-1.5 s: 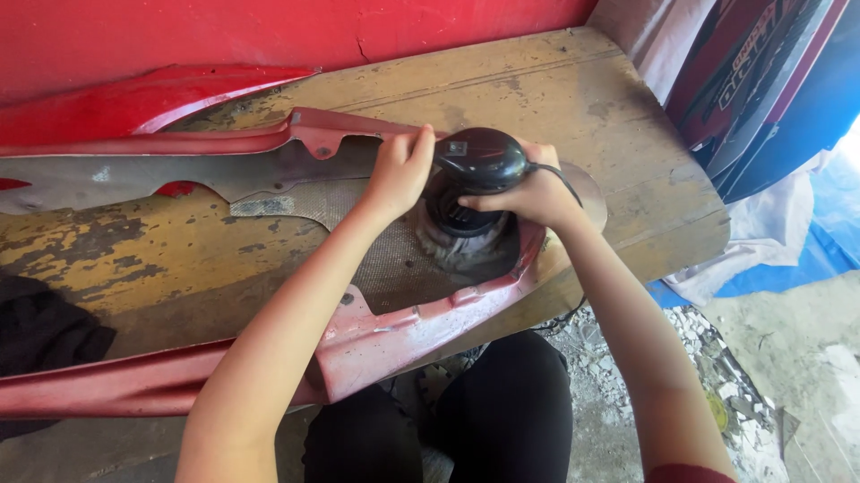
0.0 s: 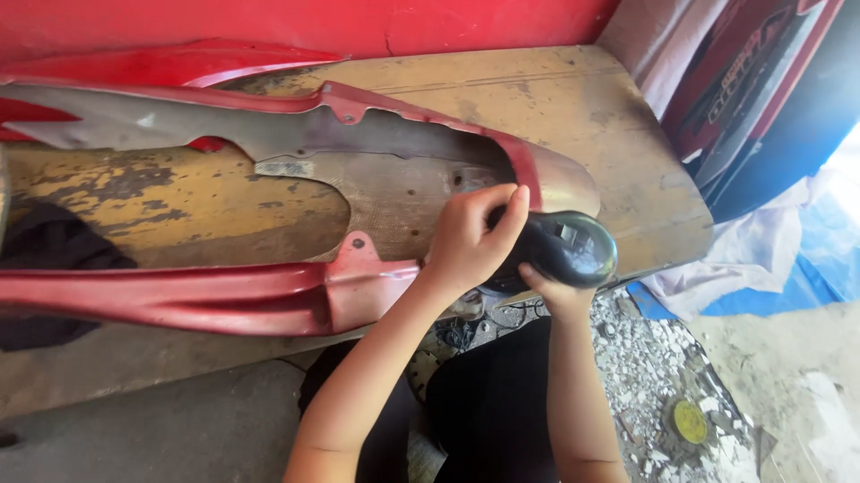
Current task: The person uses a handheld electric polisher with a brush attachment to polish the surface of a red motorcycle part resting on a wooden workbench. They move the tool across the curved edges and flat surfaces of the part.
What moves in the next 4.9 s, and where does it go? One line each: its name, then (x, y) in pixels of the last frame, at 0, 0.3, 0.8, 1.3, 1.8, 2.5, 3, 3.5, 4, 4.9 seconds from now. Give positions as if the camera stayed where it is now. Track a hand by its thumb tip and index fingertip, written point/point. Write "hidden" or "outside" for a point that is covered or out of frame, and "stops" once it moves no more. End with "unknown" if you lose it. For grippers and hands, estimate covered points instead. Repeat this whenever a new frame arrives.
black handheld electric polisher: (544, 250) (565, 252) (587, 261) (593, 262) (581, 263) (560, 244) (553, 239) (554, 256) (549, 270) (504, 252)
left hand: (527, 191)/(517, 214) (548, 185)/(541, 206) (576, 201)/(569, 218) (581, 196)/(576, 216) (574, 196)/(573, 215) (530, 192)/(515, 211) (517, 187)/(497, 212) (520, 211)/(496, 232) (523, 224)/(503, 241) (459, 216)/(446, 234)
right hand: (522, 270)/(549, 230) (535, 273)/(572, 228) (560, 282)/(613, 237) (563, 280)/(608, 236) (551, 283)/(603, 235) (522, 268)/(580, 217) (521, 265)/(566, 213) (521, 280)/(569, 234) (519, 296)/(570, 243) (474, 287)/(518, 218)

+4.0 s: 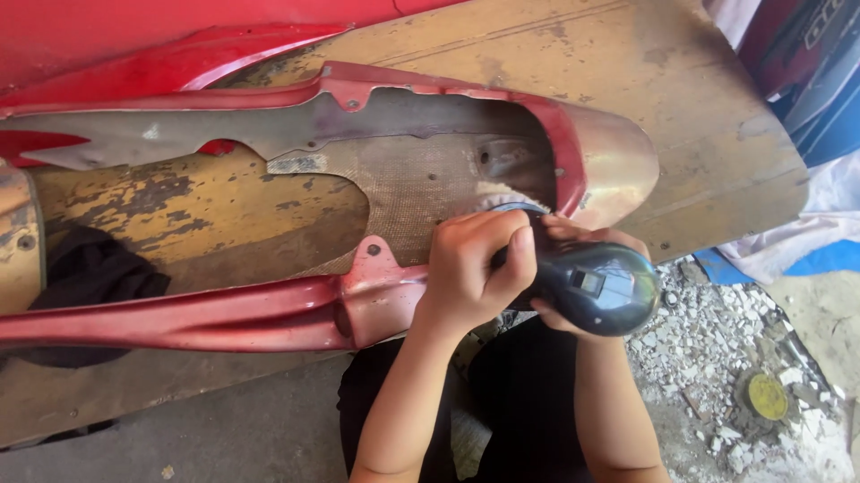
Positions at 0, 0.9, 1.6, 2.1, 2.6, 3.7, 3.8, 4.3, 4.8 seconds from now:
black handheld electric polisher: (567, 275) (512, 259) (507, 286) (485, 274) (461, 259) (440, 230) (408, 237) (428, 210) (460, 232)
left hand: (530, 229)/(509, 247) (453, 226)/(441, 245) (476, 264)/(448, 276) (441, 254)/(423, 269) (391, 252)/(387, 266) (368, 224)/(359, 243) (339, 233)/(333, 256) (344, 205)/(345, 230) (397, 234)/(387, 249)
right hand: (536, 302)/(594, 237) (483, 296)/(528, 215) (496, 313)/(535, 236) (485, 302)/(515, 216) (457, 296)/(480, 203) (451, 263)/(473, 169) (423, 278)/(436, 176) (437, 244)/(455, 153) (476, 248)/(512, 168)

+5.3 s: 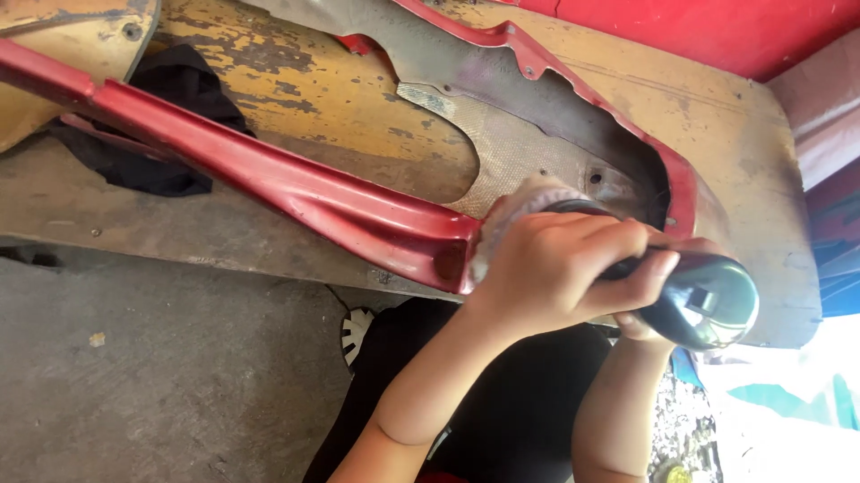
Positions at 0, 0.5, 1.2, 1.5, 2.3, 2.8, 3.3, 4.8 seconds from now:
black handheld electric polisher: (652, 279) (539, 236) (463, 270) (428, 267) (438, 282) (401, 239) (407, 219) (439, 253)
left hand: (665, 257)/(624, 261) (462, 197)/(454, 223) (347, 253)/(382, 267) (312, 265)/(354, 275) (327, 281)/(356, 294) (250, 246)/(314, 249) (280, 209)/(327, 224) (298, 238)/(344, 273)
right hand: (621, 317)/(669, 248) (512, 275)/(568, 184) (487, 254)/(489, 218) (462, 247)/(461, 220) (515, 271)/(482, 246) (470, 205)/(434, 201) (430, 195)/(439, 170) (479, 236)/(471, 217)

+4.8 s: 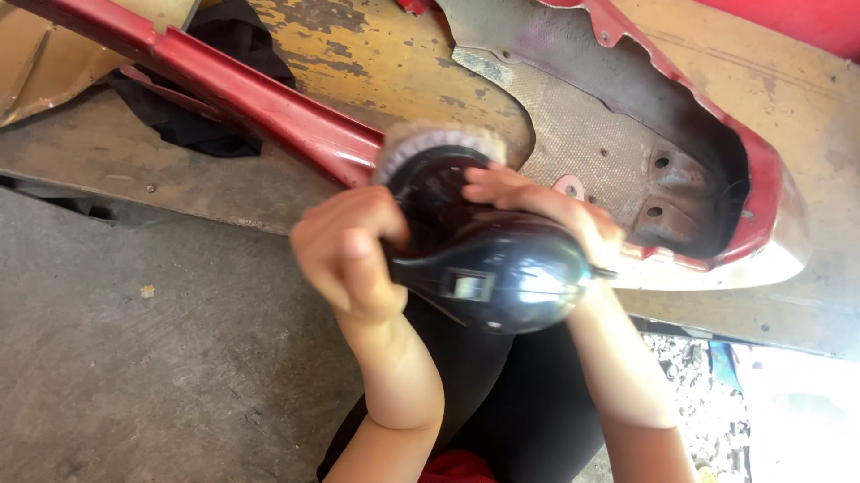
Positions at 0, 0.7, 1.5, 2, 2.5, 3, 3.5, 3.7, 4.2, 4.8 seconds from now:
black handheld electric polisher: (473, 241) (502, 240) (469, 205) (465, 189) (473, 161) (462, 190) (412, 199) (432, 184) (414, 205) (395, 190)
left hand: (331, 216)/(374, 255) (398, 218)/(413, 237) (372, 155)/(387, 186) (367, 151)/(398, 183) (367, 100)/(401, 152) (336, 146)/(373, 183) (233, 188)/(315, 201) (297, 159)/(345, 182) (246, 187)/(316, 207) (234, 160)/(290, 188)
right hand: (515, 227)/(509, 206) (550, 204)/(533, 204) (436, 236)/(494, 158) (439, 220)/(496, 139) (445, 199)/(485, 115) (468, 191)/(493, 141) (437, 184)/(435, 150) (454, 175)/(467, 131) (457, 184)/(456, 150) (398, 183)/(421, 132)

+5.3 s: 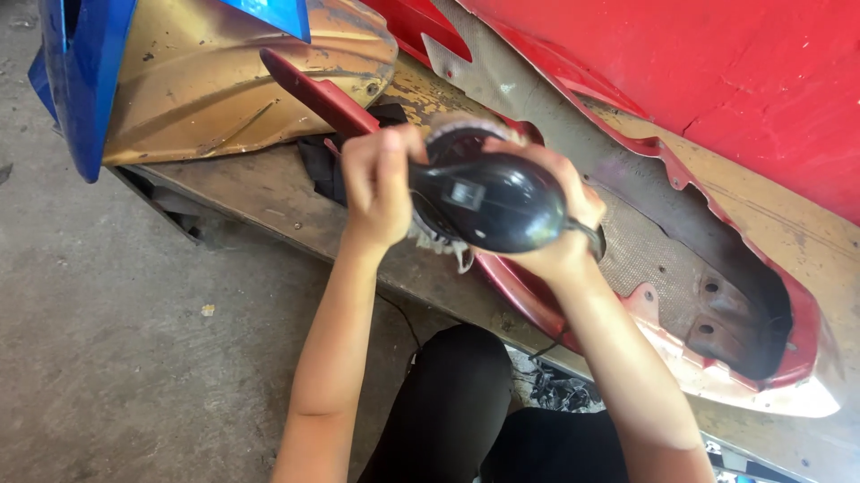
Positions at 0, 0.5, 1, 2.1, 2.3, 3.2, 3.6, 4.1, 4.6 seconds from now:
black handheld electric polisher: (477, 196) (481, 152) (483, 154) (475, 149) (447, 118) (449, 126) (412, 99) (401, 95) (381, 92)
left hand: (389, 130)/(405, 167) (412, 72)/(423, 118) (402, 80)/(420, 110) (389, 73)/(410, 111) (353, 37)/(382, 69) (343, 44)/(380, 81) (300, 22)/(349, 67) (288, 10)/(334, 48) (257, 17)/(307, 63)
right hand: (465, 220)/(514, 153) (465, 178)/(524, 97) (462, 187)/(525, 100) (449, 180)/(503, 95) (427, 151)/(480, 62) (433, 161)/(471, 71) (396, 133)/(436, 34) (383, 127)/(429, 35) (365, 126)/(405, 24)

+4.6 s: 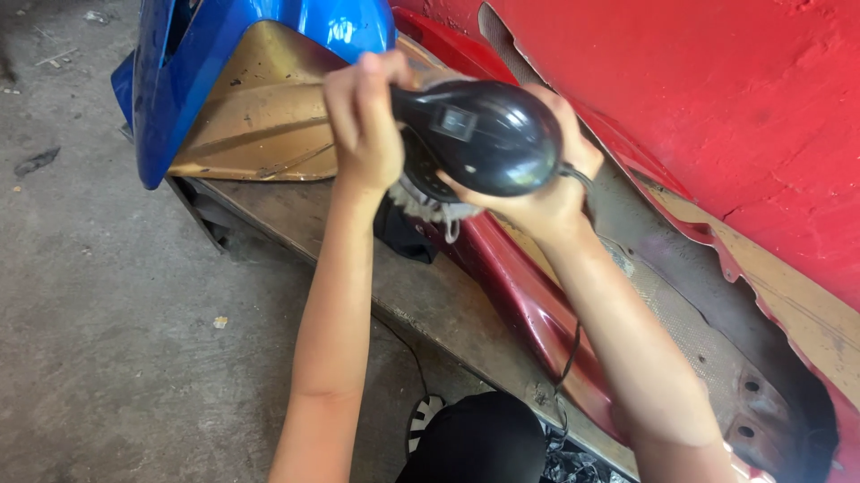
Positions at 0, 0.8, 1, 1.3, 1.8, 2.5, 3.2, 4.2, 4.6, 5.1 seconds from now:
black handheld electric polisher: (468, 145) (402, 126) (427, 158) (368, 119) (357, 126) (345, 158) (374, 215) (409, 261) (446, 265) (489, 271)
left hand: (376, 63)/(401, 106) (265, 56)/(324, 106) (299, 91)/(353, 132) (211, 64)/(286, 100) (201, 83)/(273, 107) (209, 153)/(270, 159) (245, 206)/(301, 213) (288, 242)/(342, 250) (315, 243)/(368, 254) (367, 232)/(409, 254)
right hand: (446, 172)/(508, 90) (384, 163)/(427, 71) (420, 165)/(459, 103) (361, 144)/(389, 63) (356, 145)/(374, 69) (357, 180)/(346, 124) (383, 248)/(380, 184) (417, 291)/(422, 236) (459, 286)/(468, 238) (503, 286)/(526, 243)

